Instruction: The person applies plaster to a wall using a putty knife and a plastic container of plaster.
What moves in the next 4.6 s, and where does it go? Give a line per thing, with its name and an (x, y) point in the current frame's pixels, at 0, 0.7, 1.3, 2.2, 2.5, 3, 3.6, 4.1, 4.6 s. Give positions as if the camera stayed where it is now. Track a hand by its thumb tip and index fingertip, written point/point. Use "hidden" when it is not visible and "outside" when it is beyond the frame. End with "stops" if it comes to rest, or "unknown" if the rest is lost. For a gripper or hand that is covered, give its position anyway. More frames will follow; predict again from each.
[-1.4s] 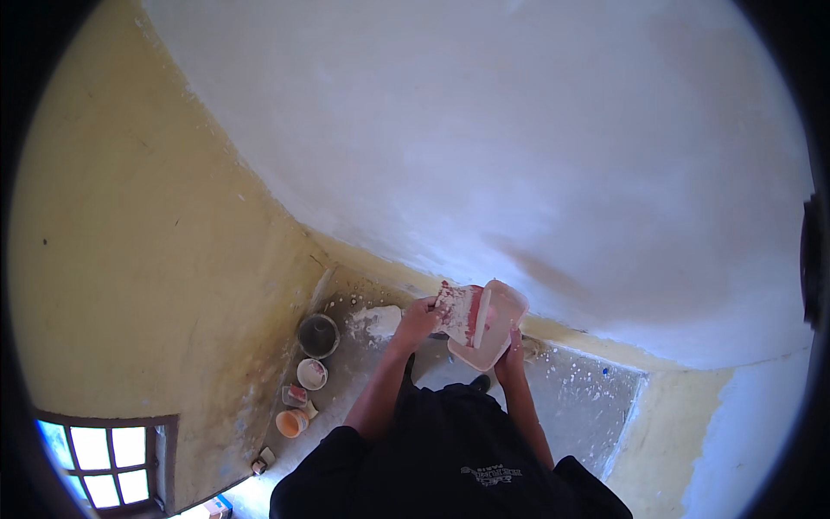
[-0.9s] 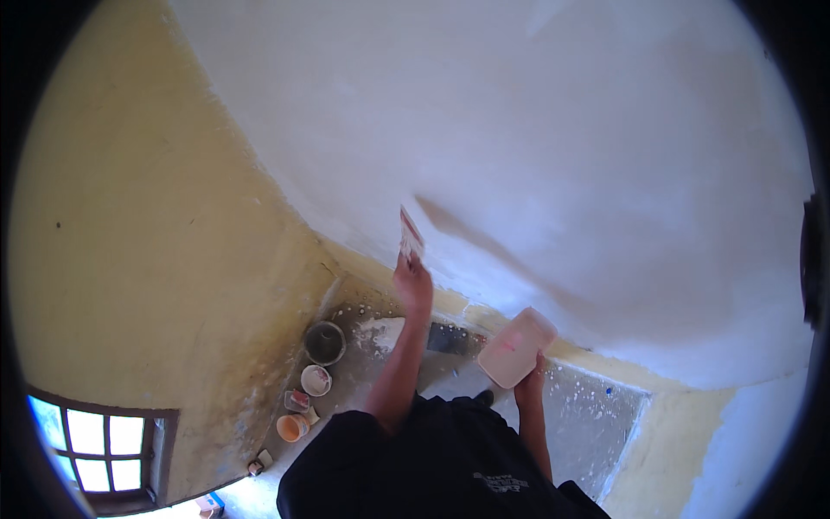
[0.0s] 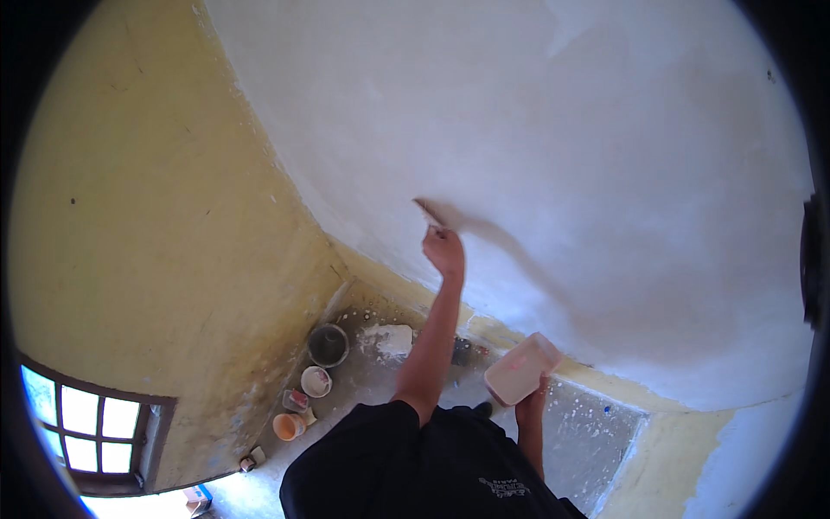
red putty knife: (429, 215) (438, 183) (394, 211) (468, 126) (518, 218) (484, 106) (431, 223) (481, 277) (408, 228)
left hand: (442, 230)/(446, 234) (468, 219)/(454, 198) (407, 223)/(410, 220) (489, 177)/(477, 139) (501, 255)/(504, 227) (514, 168)/(494, 127) (438, 248)/(437, 240) (477, 301)/(475, 280) (419, 245)/(419, 240)

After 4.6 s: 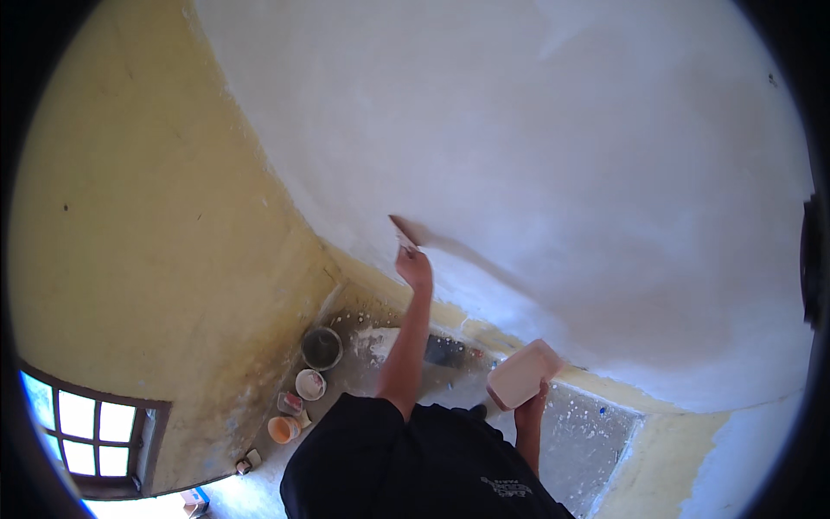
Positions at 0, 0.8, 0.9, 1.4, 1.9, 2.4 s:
red putty knife: (405, 232) (418, 243) (466, 259) (406, 249) (477, 325) (419, 327)
plastic plaster container: (523, 374) (520, 377) (526, 383) (515, 376) (495, 358) (423, 325)
left hand: (415, 250)/(415, 244) (448, 261)/(433, 246) (476, 283)/(466, 264) (409, 253)/(414, 250) (465, 323)/(461, 322) (421, 341)/(416, 337)
right hand: (548, 378)/(537, 365) (547, 384)/(536, 371) (549, 388)/(538, 376) (540, 380)/(530, 367) (518, 361)/(509, 351) (439, 337)/(436, 331)

